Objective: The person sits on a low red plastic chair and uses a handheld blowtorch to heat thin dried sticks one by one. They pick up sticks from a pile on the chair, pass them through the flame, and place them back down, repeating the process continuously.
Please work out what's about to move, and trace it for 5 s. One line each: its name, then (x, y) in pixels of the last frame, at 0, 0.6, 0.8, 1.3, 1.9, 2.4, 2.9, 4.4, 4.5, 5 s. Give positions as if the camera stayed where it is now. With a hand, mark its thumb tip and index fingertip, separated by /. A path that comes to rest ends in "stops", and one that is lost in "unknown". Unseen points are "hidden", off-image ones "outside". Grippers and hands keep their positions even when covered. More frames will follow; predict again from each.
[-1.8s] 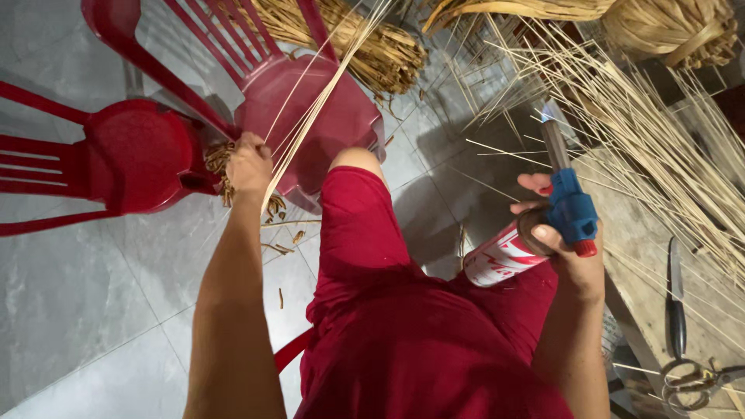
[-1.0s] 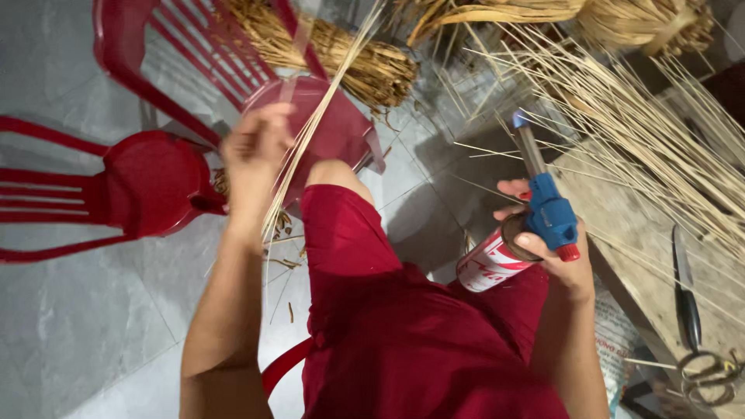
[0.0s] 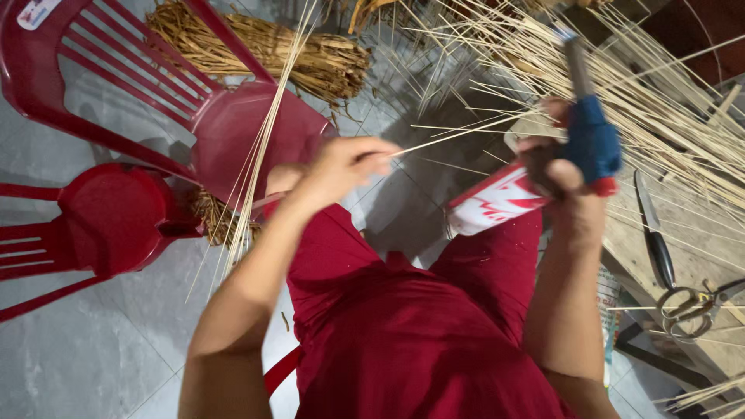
blue blowtorch with red and white gas canister: (553, 165) (598, 165) (526, 191) (429, 221) (446, 212) (471, 203) (493, 200) (538, 192) (541, 191) (493, 167)
thin pale dried stick: (489, 125) (457, 120) (464, 107) (480, 77) (481, 81) (477, 90) (470, 91) (441, 106) (435, 111) (420, 150)
left hand: (390, 159)/(401, 148) (300, 154)/(301, 151) (321, 145)/(323, 140) (336, 127)/(331, 115) (334, 130)/(328, 124) (321, 134)/(317, 128) (314, 136)/(307, 133) (273, 154)/(270, 151) (267, 160)/(265, 158) (251, 212)/(253, 205)
right hand: (553, 172)/(565, 113) (598, 162)/(608, 123) (521, 197)/(525, 148) (417, 238)/(404, 190) (435, 223)/(425, 186) (465, 211)/(455, 165) (489, 202)/(484, 156) (536, 193)/(538, 148) (539, 193)/(548, 143) (491, 170)/(488, 114)

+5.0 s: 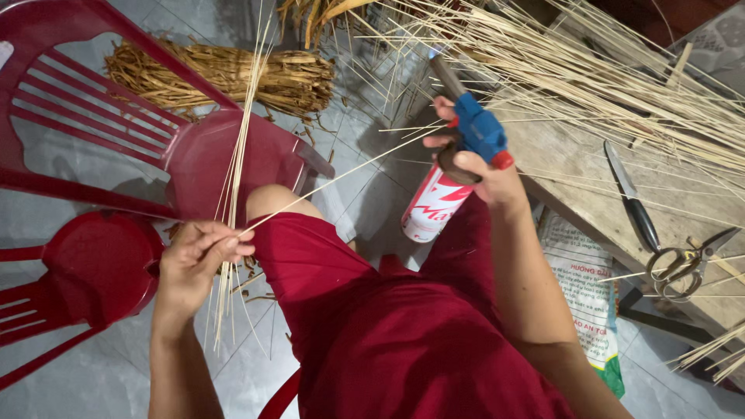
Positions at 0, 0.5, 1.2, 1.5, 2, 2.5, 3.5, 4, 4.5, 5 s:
blue blowtorch with red and white gas canister: (461, 157) (407, 188) (453, 208) (446, 205) (472, 190) (491, 178) (505, 169) (517, 162) (453, 167) (426, 188)
thin pale dried stick: (390, 151) (433, 115) (372, 101) (368, 105) (375, 111) (383, 107) (390, 112) (393, 118) (390, 154) (383, 148)
left hand: (231, 238)/(232, 230) (312, 223)/(306, 191) (314, 165)/(322, 152) (314, 165)/(323, 153) (310, 173)/(317, 159) (308, 180)/(315, 166) (309, 186)/(316, 172) (306, 193)/(314, 178) (305, 213)/(314, 199) (366, 160)/(373, 151)
right hand: (458, 161)/(448, 106) (395, 202)/(380, 147) (446, 231)/(427, 181) (441, 231)/(423, 173) (469, 204)/(451, 145) (487, 184)/(480, 130) (500, 176)/(489, 121) (517, 165)/(515, 101) (445, 178)/(434, 114) (415, 208)/(397, 147)

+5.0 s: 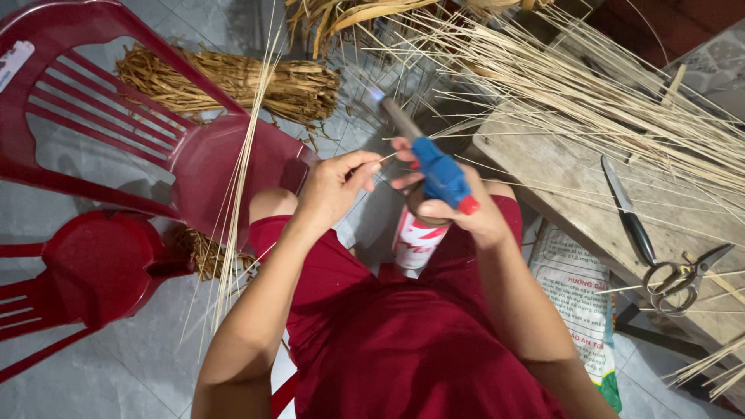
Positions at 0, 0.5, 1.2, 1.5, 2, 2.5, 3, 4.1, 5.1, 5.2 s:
blue blowtorch with red and white gas canister: (433, 196) (465, 210) (496, 191) (504, 188) (502, 185) (543, 166) (580, 154) (459, 216) (628, 199) (654, 202)
thin pale dried stick: (390, 156) (361, 139) (364, 147) (362, 146) (362, 147) (365, 153) (364, 157) (369, 141) (422, 181) (419, 179)
left hand: (373, 167)/(380, 159) (340, 161)/(345, 152) (335, 171)/(341, 161) (332, 173)/(337, 162) (326, 177)/(332, 168) (325, 185)/(331, 175) (322, 190)/(327, 178) (346, 162)/(352, 153) (377, 194)/(382, 184) (371, 190)/(377, 181)
right hand: (422, 214)/(404, 155) (458, 225)/(440, 170) (493, 200)/(484, 138) (502, 192)/(495, 138) (495, 193)/(480, 141) (540, 172)/(539, 115) (580, 157)/(592, 98) (449, 239)/(427, 186) (631, 196)/(644, 151) (658, 202)/(675, 159)

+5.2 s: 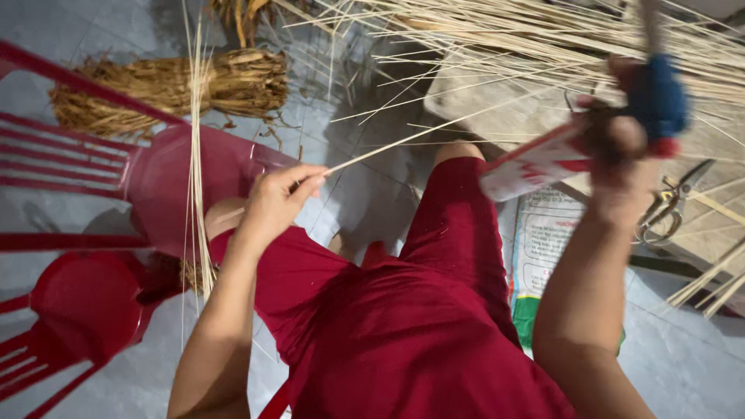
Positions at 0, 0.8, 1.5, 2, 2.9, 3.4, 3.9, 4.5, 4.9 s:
blue blowtorch with red and white gas canister: (611, 128) (565, 179) (553, 168) (632, 194) (653, 193) (635, 178) (636, 173) (598, 175) (495, 191)
thin pale dried stick: (367, 155) (545, 143) (625, 130) (580, 131) hidden hidden hidden hidden hidden
left hand: (318, 177)/(323, 166) (452, 143)/(445, 117) (461, 146)/(479, 123) (496, 154)/(501, 143) (513, 116)/(521, 104) (451, 94)/(452, 82) (511, 142)/(531, 123) (469, 162)/(472, 159) (192, 204)/(182, 190)
right hand: (613, 127)/(627, 75) (568, 187)/(573, 118) (553, 178)/(538, 104) (631, 206)/(645, 135) (655, 207)/(658, 138) (639, 187)/(649, 123) (642, 182)/(647, 115) (598, 186)/(606, 117) (492, 212)/(486, 128)

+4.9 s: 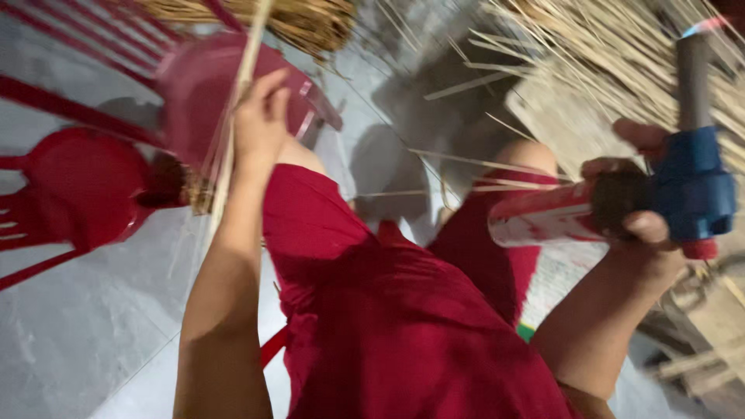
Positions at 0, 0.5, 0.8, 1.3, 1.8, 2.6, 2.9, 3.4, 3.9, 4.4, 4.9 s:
blue blowtorch with red and white gas canister: (634, 204) (491, 184) (481, 182) (451, 169) (470, 120) (695, 75) (606, 114) (457, 175) (452, 173) (482, 162) (497, 157)
long thin pale dried stick: hidden hidden (239, 90) (202, 40) (443, 8) (550, 17) outside outside stops
left hand: (284, 93)/(280, 75) (225, 154)/(215, 147) (213, 154)/(207, 152) (198, 111)/(199, 95) (397, 75)/(404, 62) (315, 54)/(313, 45) (346, 44)/(341, 41) (356, 34)/(346, 32) (353, 39)/(344, 36) (327, 49)/(323, 46) (318, 50)/(313, 49)
right hand: (630, 223)/(653, 135) (486, 199)/(487, 122) (475, 193)/(468, 126) (444, 190)/(437, 107) (459, 142)/(453, 43) (707, 74)/outside (602, 124)/(635, 28) (442, 201)/(431, 134) (439, 192)/(427, 127) (475, 176)/(466, 106) (491, 169)/(485, 101)

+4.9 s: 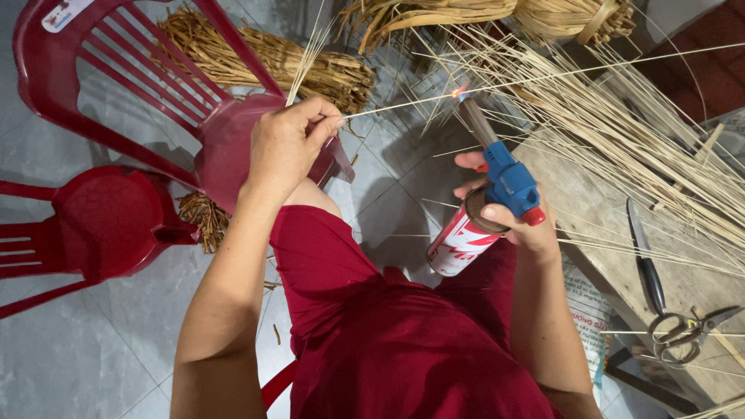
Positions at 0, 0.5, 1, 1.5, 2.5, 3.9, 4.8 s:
blue blowtorch with red and white gas canister: (490, 204) (494, 201) (530, 193) (559, 190) (550, 186) (518, 188) (549, 175)
long thin pale dried stick: (541, 78) (545, 79) (557, 78) (558, 75) (537, 78) (464, 57) (489, 73)
left hand: (341, 118)/(337, 118) (335, 119)/(332, 116) (322, 127)/(320, 124) (304, 133)/(307, 127) (282, 144)/(282, 138) (373, 109)/(380, 102) (359, 133)/(366, 126)
right hand: (487, 213)/(477, 159) (491, 210)/(482, 156) (528, 197)/(525, 148) (559, 193)/(556, 143) (549, 189)/(547, 135) (519, 199)/(505, 128) (543, 178)/(531, 126)

